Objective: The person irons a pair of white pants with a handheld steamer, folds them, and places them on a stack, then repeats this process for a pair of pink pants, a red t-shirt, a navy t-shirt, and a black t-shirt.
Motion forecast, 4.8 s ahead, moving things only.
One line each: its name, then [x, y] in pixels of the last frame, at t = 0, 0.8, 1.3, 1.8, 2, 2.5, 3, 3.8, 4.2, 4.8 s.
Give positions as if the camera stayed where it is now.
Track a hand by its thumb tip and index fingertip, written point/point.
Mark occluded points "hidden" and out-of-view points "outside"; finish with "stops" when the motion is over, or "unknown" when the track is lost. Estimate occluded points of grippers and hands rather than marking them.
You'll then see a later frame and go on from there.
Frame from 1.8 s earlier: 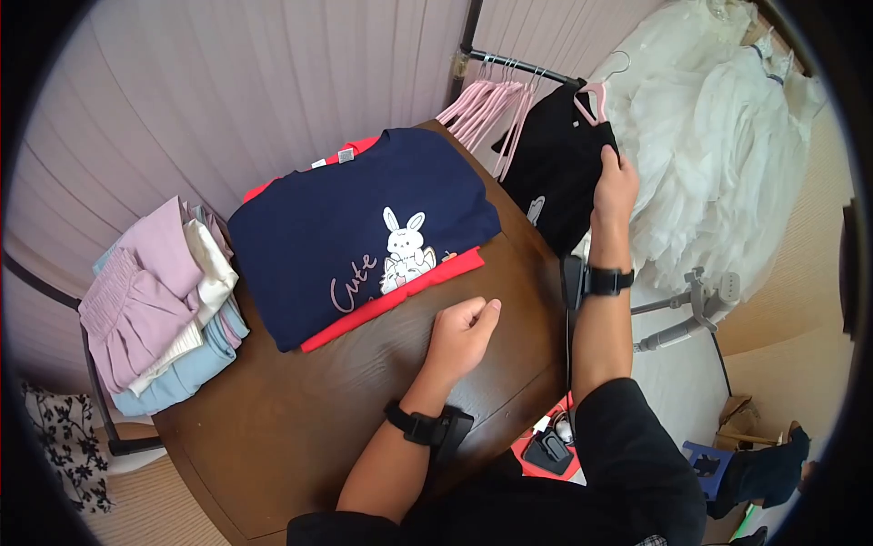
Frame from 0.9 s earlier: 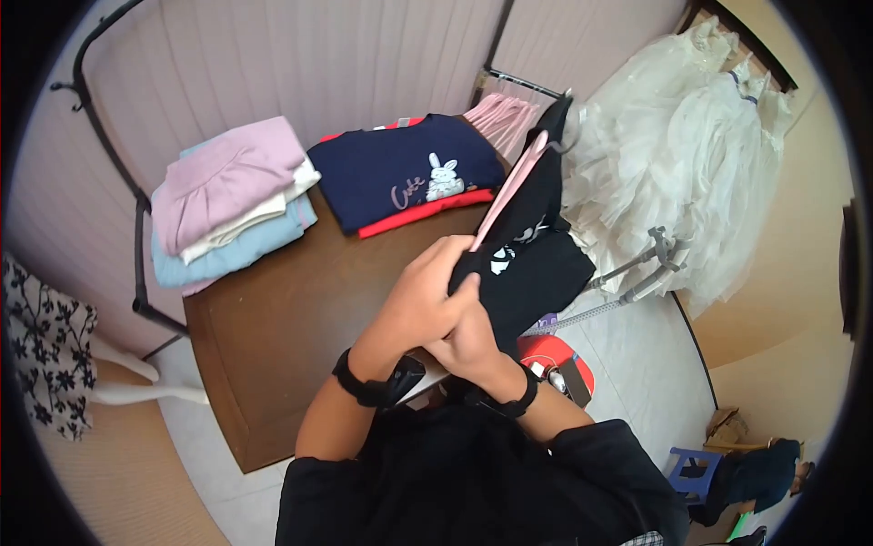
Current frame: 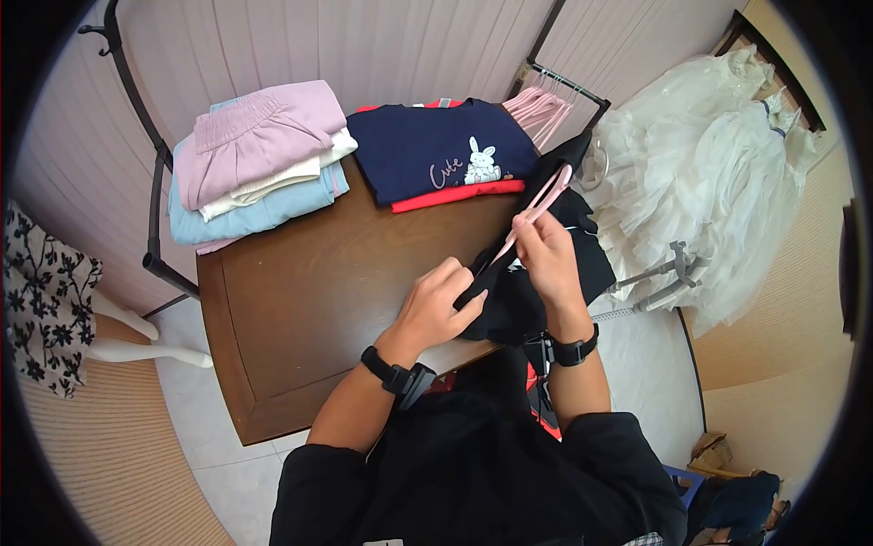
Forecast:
black printed t-shirt: [546, 259] [518, 254] [555, 254] [558, 250] [550, 253] [541, 253] [540, 245] [533, 233] [529, 250] [587, 227]
pink clothes hanger: [540, 207] [562, 300] [558, 348] [543, 348] [552, 333] [660, 282] [615, 181] [578, 141] [562, 124] [562, 124]
left hand: [480, 293]/[467, 287] [444, 271]/[433, 272] [495, 242]/[500, 225] [519, 266]/[534, 241] [501, 244]/[503, 229] [483, 219]/[484, 225] [501, 228]/[493, 231] [498, 230]/[491, 230] [504, 228]/[499, 227] [523, 280]/[518, 278]
right hand: [517, 218]/[513, 229] [586, 279]/[577, 293] [583, 362]/[566, 356] [558, 416]/[548, 361] [582, 420]/[559, 403] [694, 372]/[682, 360] [652, 201]/[643, 203] [583, 155]/[587, 150] [524, 220]/[496, 198] [643, 139]/[644, 128]

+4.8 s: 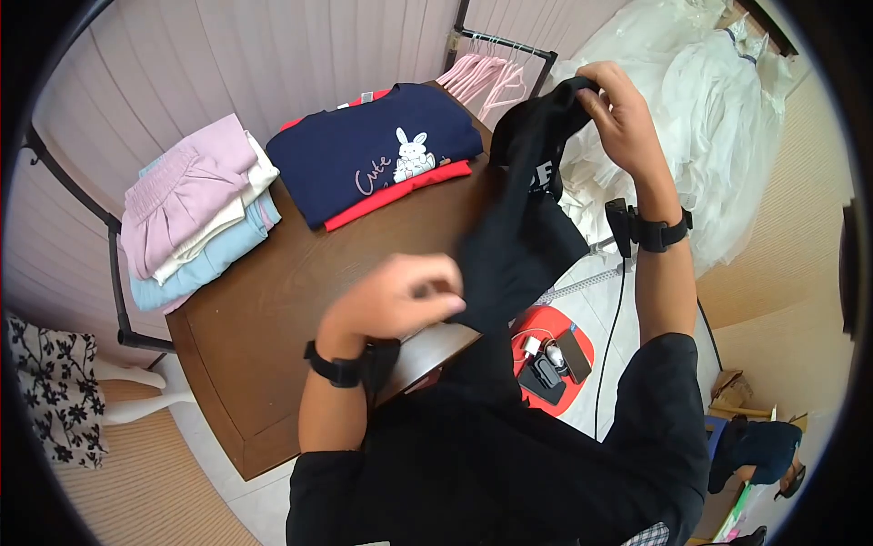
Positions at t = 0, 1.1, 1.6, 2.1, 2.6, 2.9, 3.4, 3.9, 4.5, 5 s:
black printed t-shirt: [525, 212] [562, 189] [511, 150] [420, 94] [426, 94] [374, 172] [427, 200] [461, 168] [420, 178] [424, 268]
left hand: [448, 295]/[445, 292] outside unknown
right hand: [577, 92]/[577, 79] [557, 234]/[650, 175] unknown

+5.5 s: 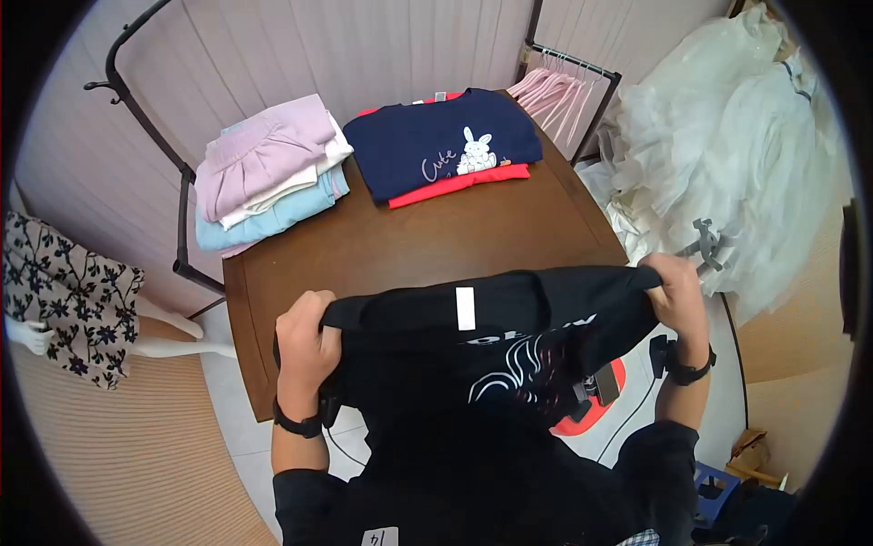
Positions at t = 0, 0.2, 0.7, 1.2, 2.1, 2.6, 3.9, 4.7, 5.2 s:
black printed t-shirt: [484, 348] [483, 300] [458, 196] [454, 222] stops
white handheld steamer wand: [715, 259] [715, 259] [715, 259] [715, 259] [755, 270] [551, 153] [426, 153] [458, 244] [478, 245]
left hand: [332, 313]/[332, 303] [315, 227]/[315, 211] [358, 52]/[345, 49] [394, 273]/[396, 263] [325, 226]/[325, 227] [324, 228]/[322, 230] [457, 164]/[446, 146] [482, 260]/[472, 238] [515, 267]/[509, 250]
right hand: [639, 281]/[644, 270] [647, 195]/[648, 183] [543, 47]/[552, 38] [644, 262]/[644, 258] [723, 285]/[728, 280] [588, 224]/[592, 182] [580, 215]/[575, 209] [584, 215]/[577, 210] [635, 333]/[610, 302]

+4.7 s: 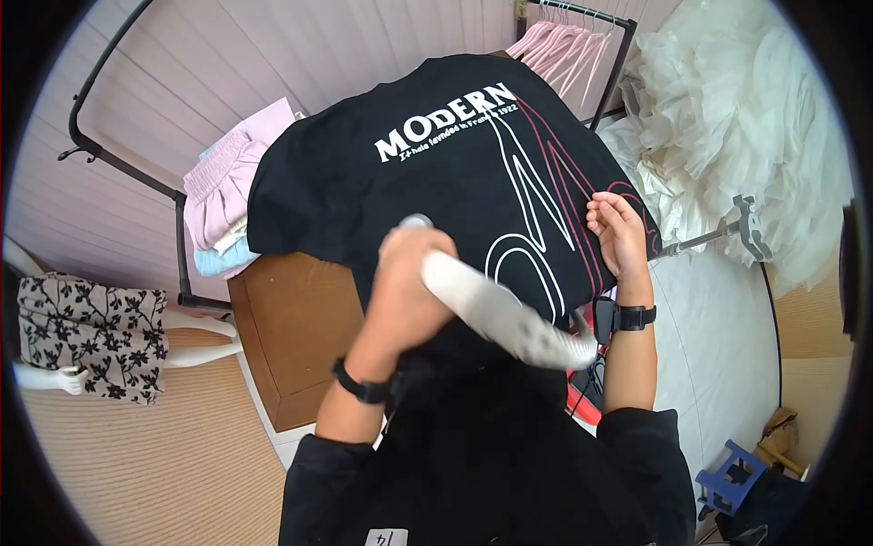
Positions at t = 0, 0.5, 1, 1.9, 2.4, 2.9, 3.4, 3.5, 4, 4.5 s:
white handheld steamer wand: [439, 266] [426, 276] [488, 230] [619, 247] [592, 195] [804, 230] [792, 246] [784, 237] [750, 248] [749, 253]
left hand: [467, 285]/[451, 262] [505, 293]/[496, 277] [526, 277]/[524, 232] [364, 249]/[371, 244] [358, 251]/[365, 246] [360, 251]/[367, 246] [357, 251]/[365, 245] [356, 251]/[364, 246] [355, 251]/[364, 244] [337, 255]/[343, 249]
right hand: [604, 202]/[595, 194] [649, 378]/[626, 327] [640, 308]/[663, 269] [702, 333]/[712, 305] [642, 288]/[657, 265] [721, 298]/[735, 286] [735, 264]/[745, 269] [730, 265]/[742, 267] [700, 262]/[709, 258] [648, 291]/[660, 282]

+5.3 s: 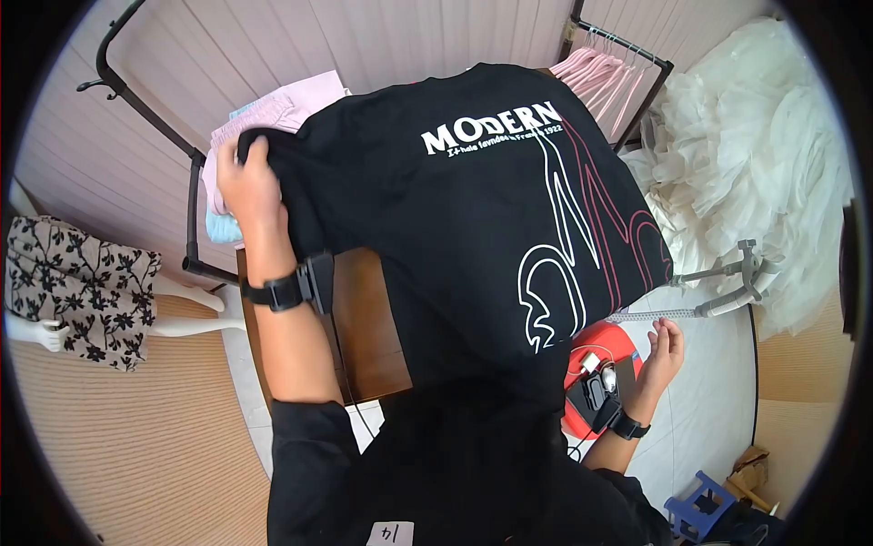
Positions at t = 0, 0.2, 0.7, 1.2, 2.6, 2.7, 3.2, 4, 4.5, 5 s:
black printed t-shirt: [477, 212] [496, 215] [512, 218] [511, 212] [519, 238] [519, 240] [526, 233] [528, 222] [525, 209] [528, 205]
left hand: [259, 138]/[254, 134] [360, 40]/[357, 30] [365, 132]/[371, 126] [384, 107]/[396, 102] [466, 347]/[453, 348] [466, 362]/[451, 368] [534, 397]/[539, 395] [386, 122]/[379, 110] [413, 104]/[387, 95] [420, 58]/[418, 59]
right hand: [665, 328]/[663, 320] [665, 333]/[664, 326] [632, 331]/[630, 326] [503, 207]/[529, 177] [560, 349]/[556, 332] [562, 355]/[559, 338] [511, 384]/[520, 365] [569, 378]/[566, 357] [589, 336]/[600, 316] [561, 314]/[558, 305]

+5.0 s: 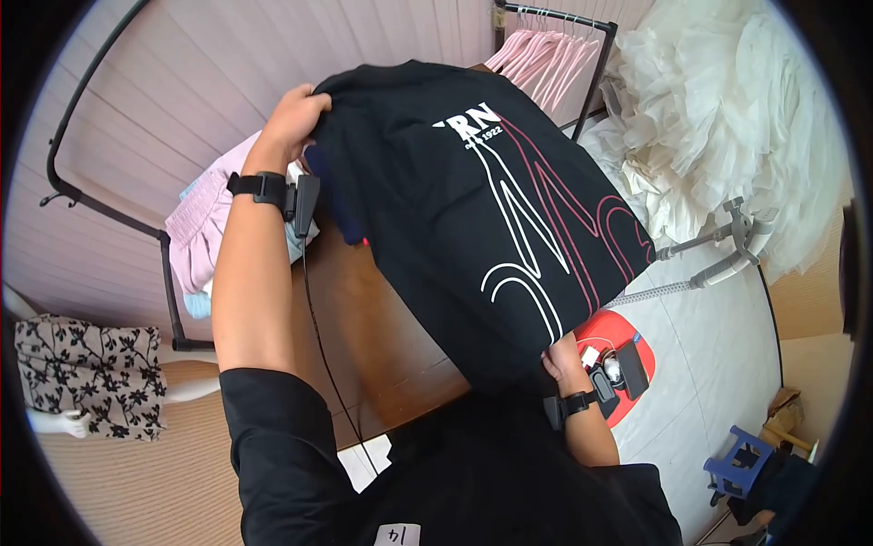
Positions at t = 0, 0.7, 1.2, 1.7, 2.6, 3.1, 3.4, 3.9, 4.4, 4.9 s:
black printed t-shirt: [484, 218] [484, 230] [440, 226] [410, 334] [457, 290] [410, 312] [405, 320] [408, 317] [407, 331] [422, 331]
left hand: [330, 101]/[329, 101] [307, 103]/[318, 95] [209, 225]/[213, 196] [313, 444]/[299, 429] [369, 202]/[354, 192] [212, 247]/[211, 246] [234, 282]/[221, 275] [368, 421]/[335, 381] [327, 424]/[294, 392] [329, 410]/[293, 385]
right hand: [542, 321]/[538, 311] [615, 286]/[602, 312] [708, 144]/[692, 143] [564, 178]/[579, 188] [598, 233]/[604, 210] [642, 185]/[644, 171] [611, 207]/[618, 182] [571, 245]/[576, 211] [624, 239]/[637, 213] [607, 199]/[615, 181]

